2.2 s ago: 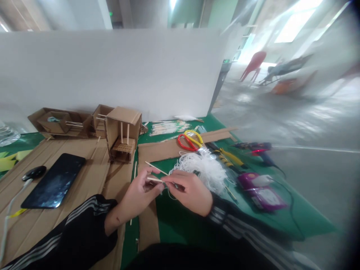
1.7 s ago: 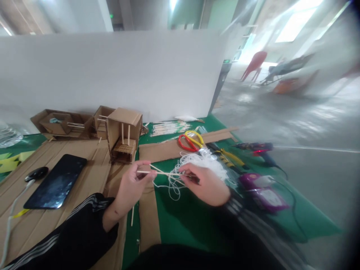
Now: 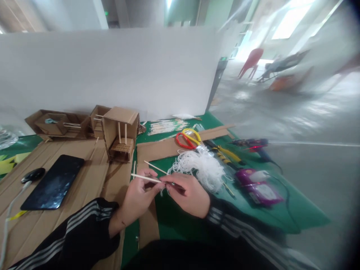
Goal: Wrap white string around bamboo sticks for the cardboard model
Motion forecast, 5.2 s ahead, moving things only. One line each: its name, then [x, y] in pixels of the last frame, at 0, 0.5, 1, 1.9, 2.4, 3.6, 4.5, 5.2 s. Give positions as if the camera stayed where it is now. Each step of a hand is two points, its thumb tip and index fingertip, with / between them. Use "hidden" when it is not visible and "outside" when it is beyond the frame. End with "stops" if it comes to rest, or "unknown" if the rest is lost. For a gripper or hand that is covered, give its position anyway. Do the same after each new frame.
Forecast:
left hand: [162, 185]/[157, 177] [162, 181]/[156, 175] [161, 180]/[161, 177] [163, 181]/[164, 179] [162, 180]/[163, 182] [162, 181]/[165, 180] stops

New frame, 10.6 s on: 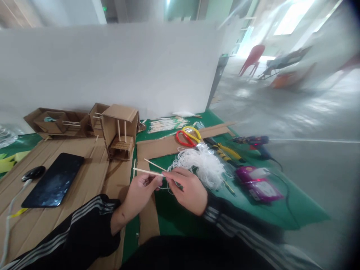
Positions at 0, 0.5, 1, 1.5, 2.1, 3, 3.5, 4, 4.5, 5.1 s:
bamboo stick: [156, 174] [156, 175] [155, 173] [154, 171] [154, 172] [153, 172] [152, 173] [153, 173] [153, 173] [157, 167]
right hand: [170, 178]/[161, 175] [170, 176]/[165, 178] [170, 176]/[166, 177] [170, 176]/[166, 176] [172, 177]/[170, 181] [172, 178]/[172, 183] [173, 176]/[172, 181] [173, 176]/[172, 181] [174, 176]/[173, 178] [176, 173]/[174, 175]

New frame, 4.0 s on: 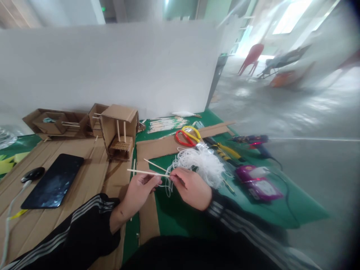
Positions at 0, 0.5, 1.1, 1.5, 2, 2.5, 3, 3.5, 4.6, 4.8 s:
bamboo stick: [152, 173] [153, 173] [157, 167] [155, 169] [153, 174] [153, 175] [152, 176] [154, 172] [163, 157] [162, 158]
left hand: [160, 175]/[160, 178] [160, 175]/[160, 177] [160, 175]/[159, 178] [160, 175]/[159, 178] [160, 175]/[160, 178] [161, 176]/[161, 180] [161, 177]/[160, 180] [158, 173]/[158, 175] [156, 175]/[157, 186] [161, 177]/[161, 178]
right hand: [173, 176]/[172, 181] [174, 176]/[173, 178] [176, 173]/[174, 175] [173, 176]/[173, 182] [173, 177]/[172, 183] [174, 177]/[173, 182] [174, 177]/[173, 180] [174, 175]/[173, 179] [180, 166]/[180, 170] [179, 168]/[180, 171]

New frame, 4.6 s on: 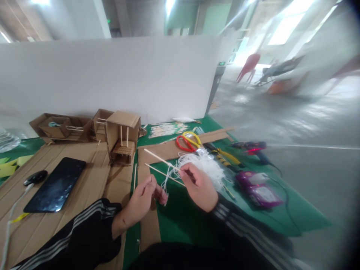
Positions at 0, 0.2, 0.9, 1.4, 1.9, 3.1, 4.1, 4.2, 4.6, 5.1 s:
bamboo stick: [165, 162] [163, 163] [164, 163] [167, 163] [166, 164] [159, 173] [156, 183] stops
left hand: [157, 179]/[159, 191] [162, 181]/[162, 183] [159, 184]/[157, 191] [157, 185]/[155, 192] [157, 187]/[156, 193] [157, 188]/[157, 194] [159, 186]/[159, 195] [159, 186]/[159, 195] stops
right hand: [181, 171]/[181, 175] [180, 173]/[180, 176] [181, 173]/[181, 176] [182, 173]/[184, 176] [181, 174]/[181, 178] [179, 179]/[180, 179] [173, 187]/[173, 189] [174, 185]/[172, 191] stops

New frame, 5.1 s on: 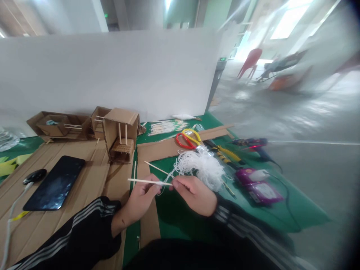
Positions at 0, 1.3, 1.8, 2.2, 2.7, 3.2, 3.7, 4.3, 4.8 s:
bamboo stick: [154, 182] [156, 176] [156, 175] [156, 179] [159, 180] [159, 174] [158, 179] stops
right hand: [174, 184]/[172, 190] [174, 180]/[173, 181] [175, 180]/[176, 181] [176, 179]/[176, 180] [178, 176]/[177, 178] [177, 178]/[178, 178] [177, 177]/[176, 179] [179, 178]/[178, 183] [179, 178]/[176, 180]

